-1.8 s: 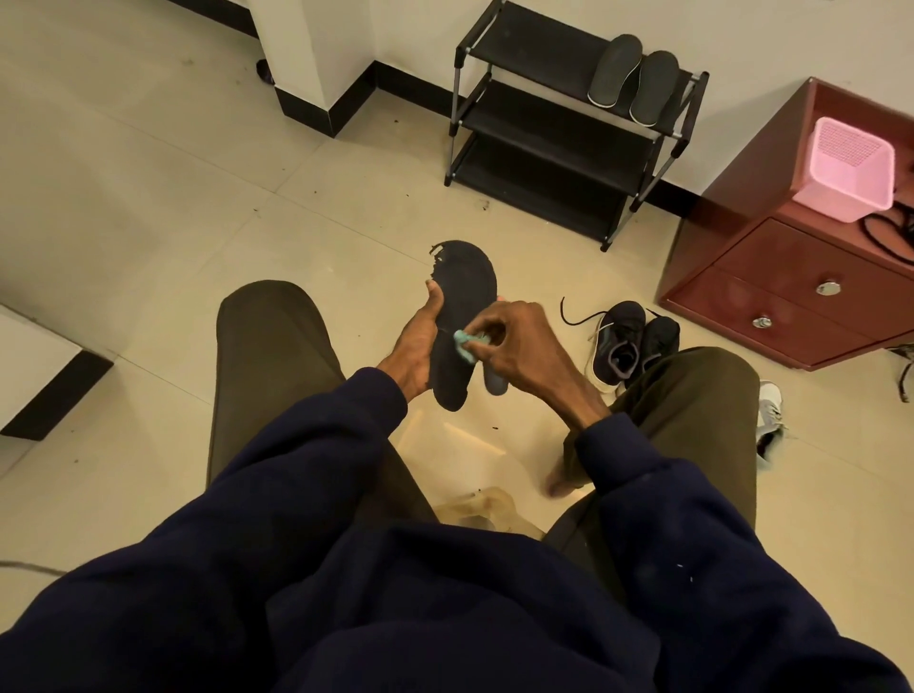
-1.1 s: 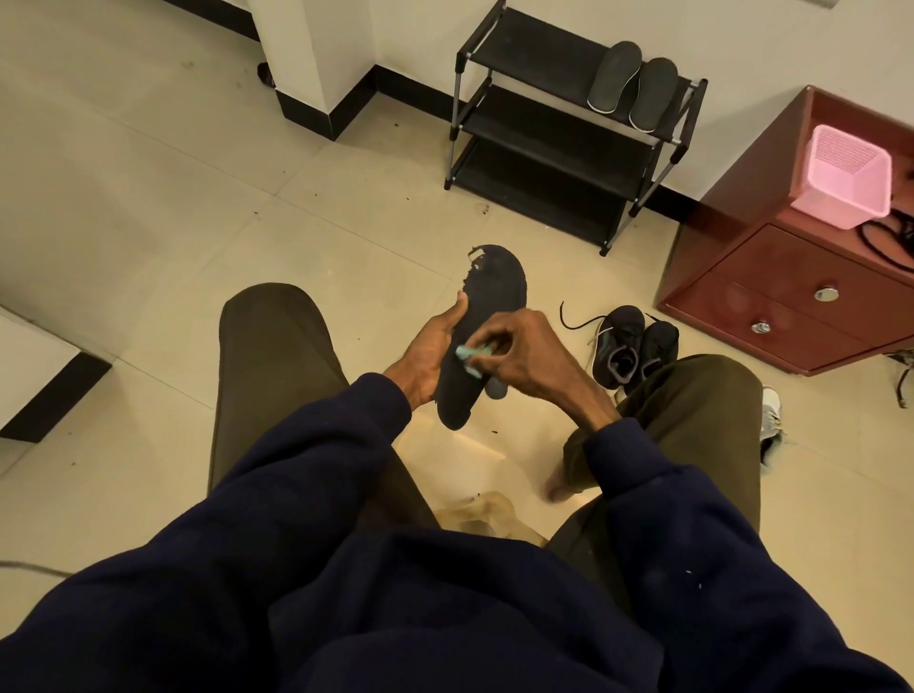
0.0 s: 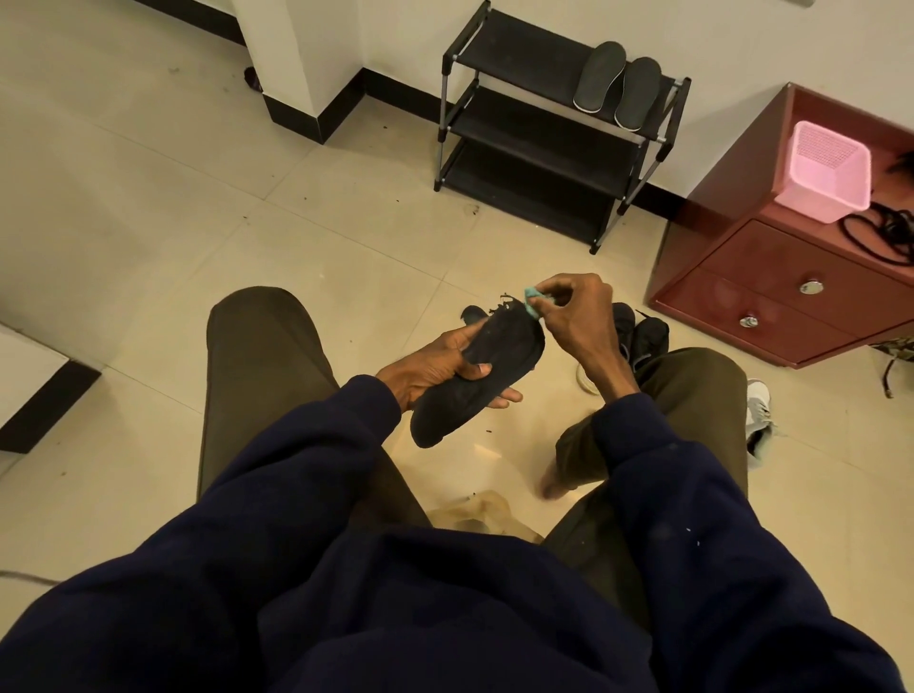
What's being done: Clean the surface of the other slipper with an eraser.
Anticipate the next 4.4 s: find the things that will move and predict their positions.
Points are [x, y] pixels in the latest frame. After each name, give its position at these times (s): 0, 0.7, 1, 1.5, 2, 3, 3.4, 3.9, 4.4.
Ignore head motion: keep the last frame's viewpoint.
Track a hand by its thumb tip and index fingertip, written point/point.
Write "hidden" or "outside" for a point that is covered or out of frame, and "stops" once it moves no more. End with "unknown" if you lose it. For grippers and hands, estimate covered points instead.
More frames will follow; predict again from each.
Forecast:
plain black insole with torn toe: [481, 374] [482, 367] [480, 366] [471, 353] [461, 334] [492, 315] [473, 323] [453, 339] [453, 345]
black insole with chalk marks: [473, 314] [473, 314] [473, 314] [473, 314] [473, 314] [473, 314] [473, 314] [473, 314] [502, 290]
small teal eraser: [533, 300] [539, 296] [525, 306] [512, 310] [462, 350] [532, 326] [525, 343] [511, 361] [509, 370]
left hand: [494, 376]/[504, 329] [495, 370]/[508, 328] [492, 366]/[503, 327] [464, 310]/[498, 330] [454, 304]/[488, 319] [479, 309]/[476, 301] [459, 323]/[455, 319] [443, 341]/[436, 338] [497, 375]/[475, 368]
right hand: [534, 296]/[533, 292] [539, 291]/[542, 285] [523, 304]/[526, 300] [507, 318]/[507, 314] [460, 357]/[462, 350] [531, 322]/[536, 320] [525, 341]/[530, 340] [510, 359]/[514, 361] [509, 366]/[513, 368]

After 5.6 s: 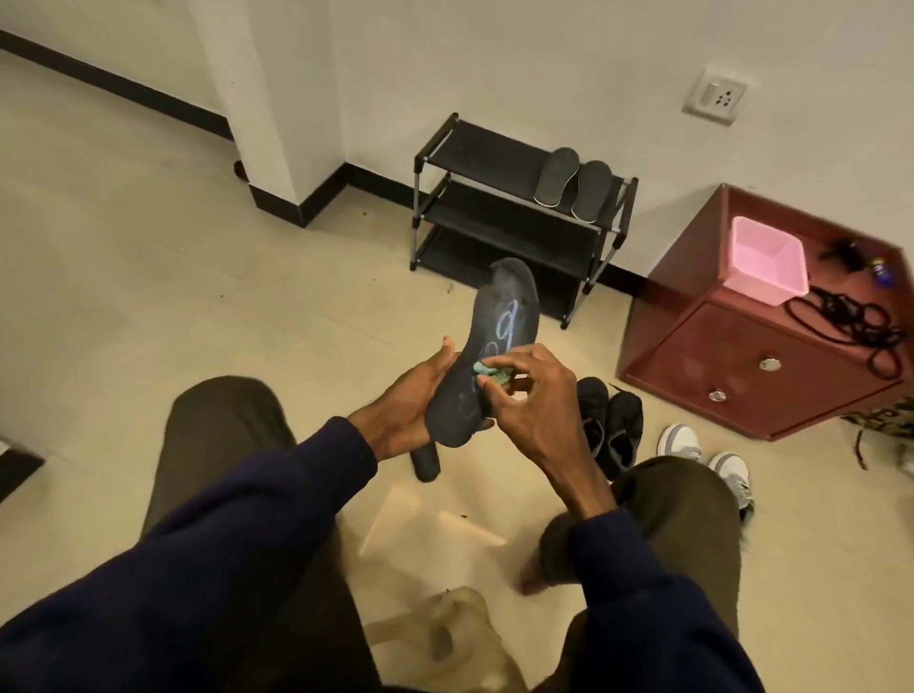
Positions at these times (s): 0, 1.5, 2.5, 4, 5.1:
black insole with chalk marks: [490, 347] [470, 409] [472, 413] [464, 386] [466, 392]
small teal eraser: [491, 373] [472, 426] [460, 439] [453, 430] [460, 434]
left hand: [455, 343]/[494, 362] [451, 416]/[470, 425] [448, 411]/[471, 429] [432, 400]/[446, 410] [435, 402]/[456, 411]
right hand: [485, 380]/[484, 363] [465, 435]/[467, 420] [464, 442]/[455, 433] [461, 431]/[460, 426] [463, 437]/[465, 431]

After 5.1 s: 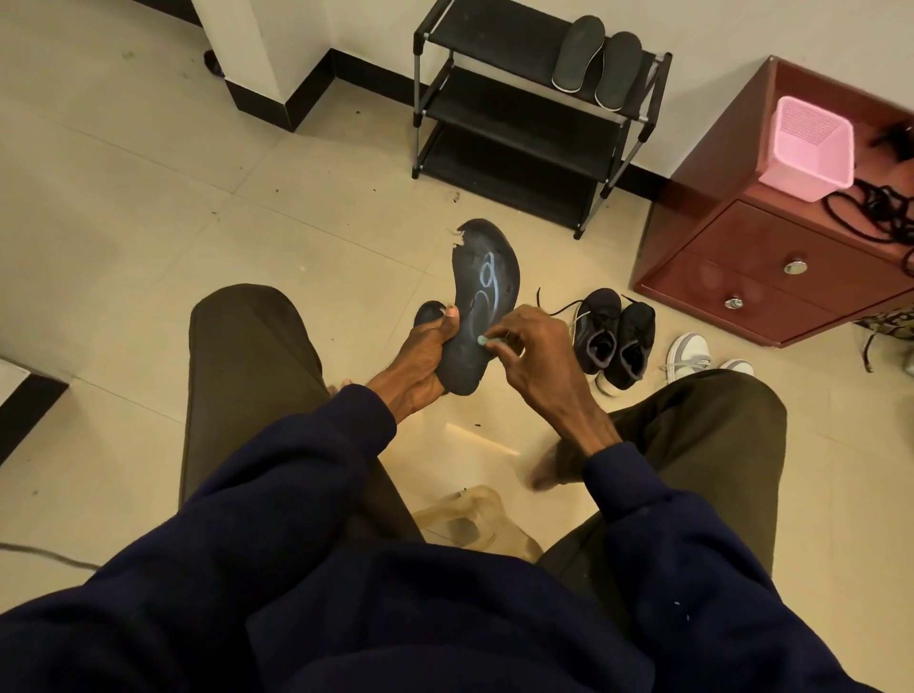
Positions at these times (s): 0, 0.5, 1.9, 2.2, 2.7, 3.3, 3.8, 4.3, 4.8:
black insole with chalk marks: [480, 304] [490, 313] [489, 326] [500, 316] [487, 328] [485, 331] [485, 334] [482, 344] [480, 344]
small teal eraser: [484, 340] [496, 331] [496, 342] [500, 336] [484, 361] [472, 350] [480, 344] [501, 334] [508, 331]
left hand: [458, 309]/[478, 318] [476, 321]/[490, 325] [475, 325]/[499, 335] [476, 327]/[498, 336] [466, 321]/[507, 331] [470, 323]/[497, 344] [471, 325]/[495, 344] stops
right hand: [488, 342]/[489, 336] [494, 336]/[494, 327] [503, 339]/[497, 340] [512, 335]/[506, 337] [487, 367]/[480, 355] [471, 350]/[472, 348] [486, 340]/[488, 340] [498, 333]/[502, 336] [505, 335]/[507, 335]

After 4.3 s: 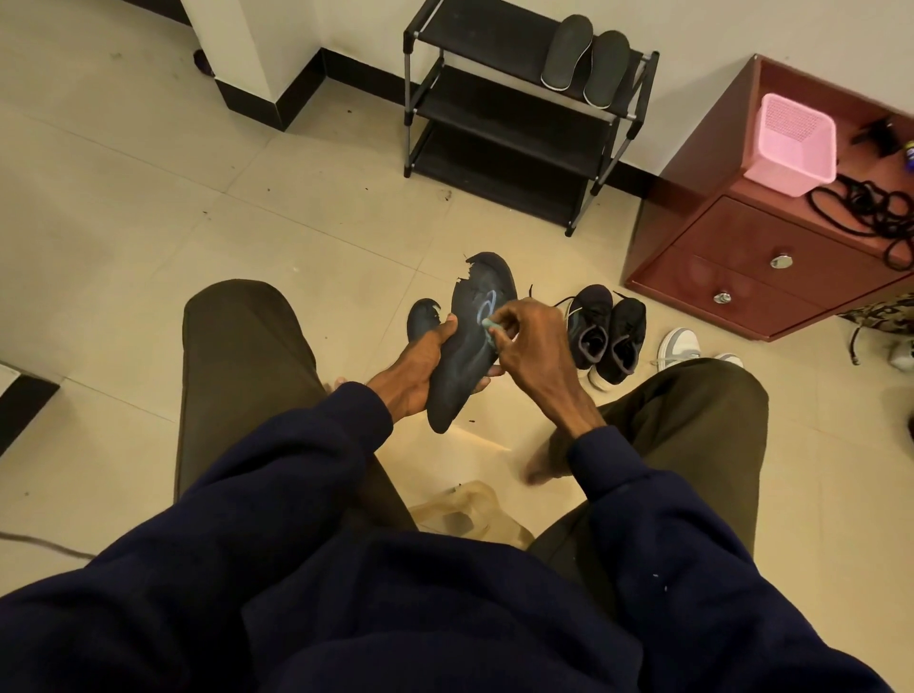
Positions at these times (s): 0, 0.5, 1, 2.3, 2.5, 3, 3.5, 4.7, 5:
black insole with chalk marks: [473, 337] [471, 337] [471, 343] [469, 345] [468, 344] [471, 344] [470, 344] [456, 317] [451, 311]
small teal eraser: [491, 327] [498, 324] [491, 331] [500, 317] [485, 337] [485, 347] [478, 357] [466, 344] [450, 377]
left hand: [460, 319]/[484, 338] [458, 317]/[480, 336] [463, 321]/[485, 341] [465, 321]/[488, 340] [461, 320]/[484, 339] [463, 321]/[488, 345] [460, 322]/[486, 345] [435, 296]/[470, 315] [427, 294]/[469, 310]
right hand: [488, 326]/[492, 329] [496, 328]/[498, 328] [493, 334]/[495, 331] [497, 327]/[497, 313] [480, 347]/[475, 336] [489, 350]/[483, 340] [482, 353]/[477, 347] [458, 356]/[462, 351] [445, 379]/[451, 376]

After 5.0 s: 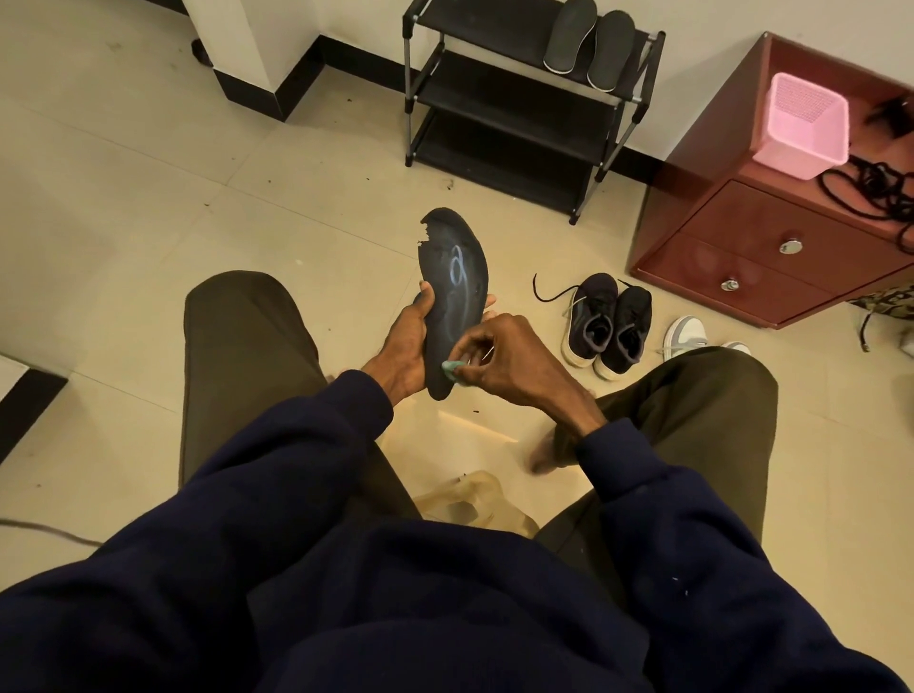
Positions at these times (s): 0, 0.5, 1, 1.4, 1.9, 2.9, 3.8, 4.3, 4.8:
black insole with chalk marks: [453, 300] [466, 309] [476, 329] [477, 332] [475, 337] [471, 337] [471, 355] stops
small teal eraser: [453, 367] [470, 332] [498, 312] [500, 311] [496, 324] [502, 313] [503, 317] [480, 334] [473, 352]
left hand: [429, 284]/[472, 299] [446, 292]/[481, 310] [467, 307]/[493, 325] [470, 312]/[491, 330] [470, 315]/[491, 334] [462, 309]/[486, 328] [472, 315]/[498, 333] [463, 308]/[489, 325] [467, 310]/[491, 333]
right hand: [448, 369]/[454, 366] [473, 334]/[474, 328] [498, 317]/[499, 315] [497, 316]/[501, 319] [493, 332]/[495, 333] [497, 321]/[499, 314] [501, 320]/[501, 316] [479, 343]/[479, 338] [478, 351]/[475, 350]

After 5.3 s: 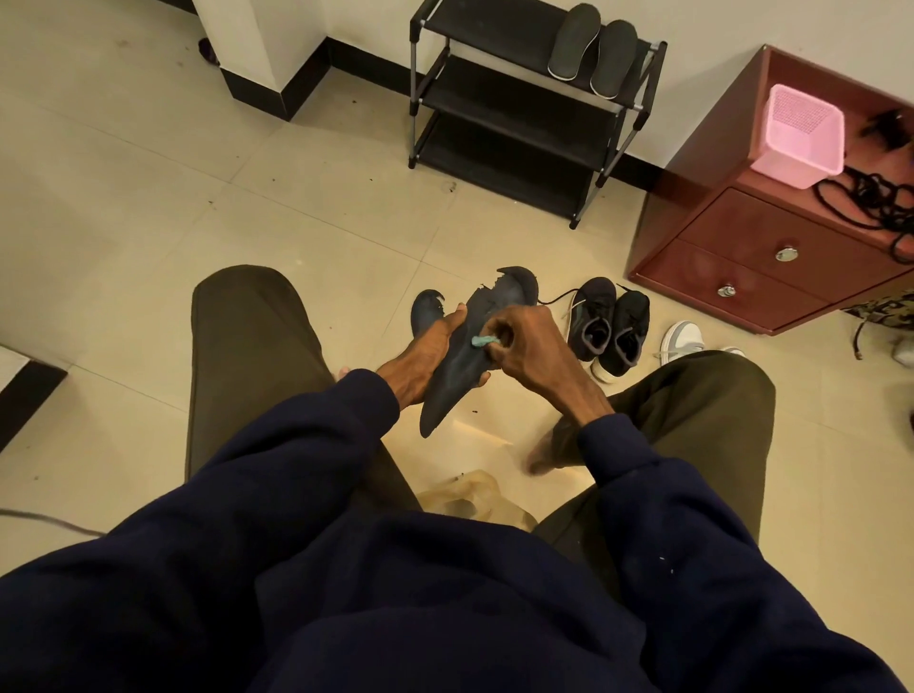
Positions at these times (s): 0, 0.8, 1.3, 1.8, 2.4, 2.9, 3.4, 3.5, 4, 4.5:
small teal eraser: [484, 340] [470, 343] [485, 325] [501, 319] [504, 323] [491, 335] [521, 303] [516, 309] [482, 336] [495, 322]
right hand: [496, 341]/[490, 338] [483, 342]/[476, 338] [487, 331]/[484, 330] [503, 326]/[503, 327] [503, 335]/[499, 333] [493, 341]/[493, 341] [518, 307]/[521, 307] [513, 313]/[515, 310] [500, 341]/[487, 336] [506, 332]/[496, 329]

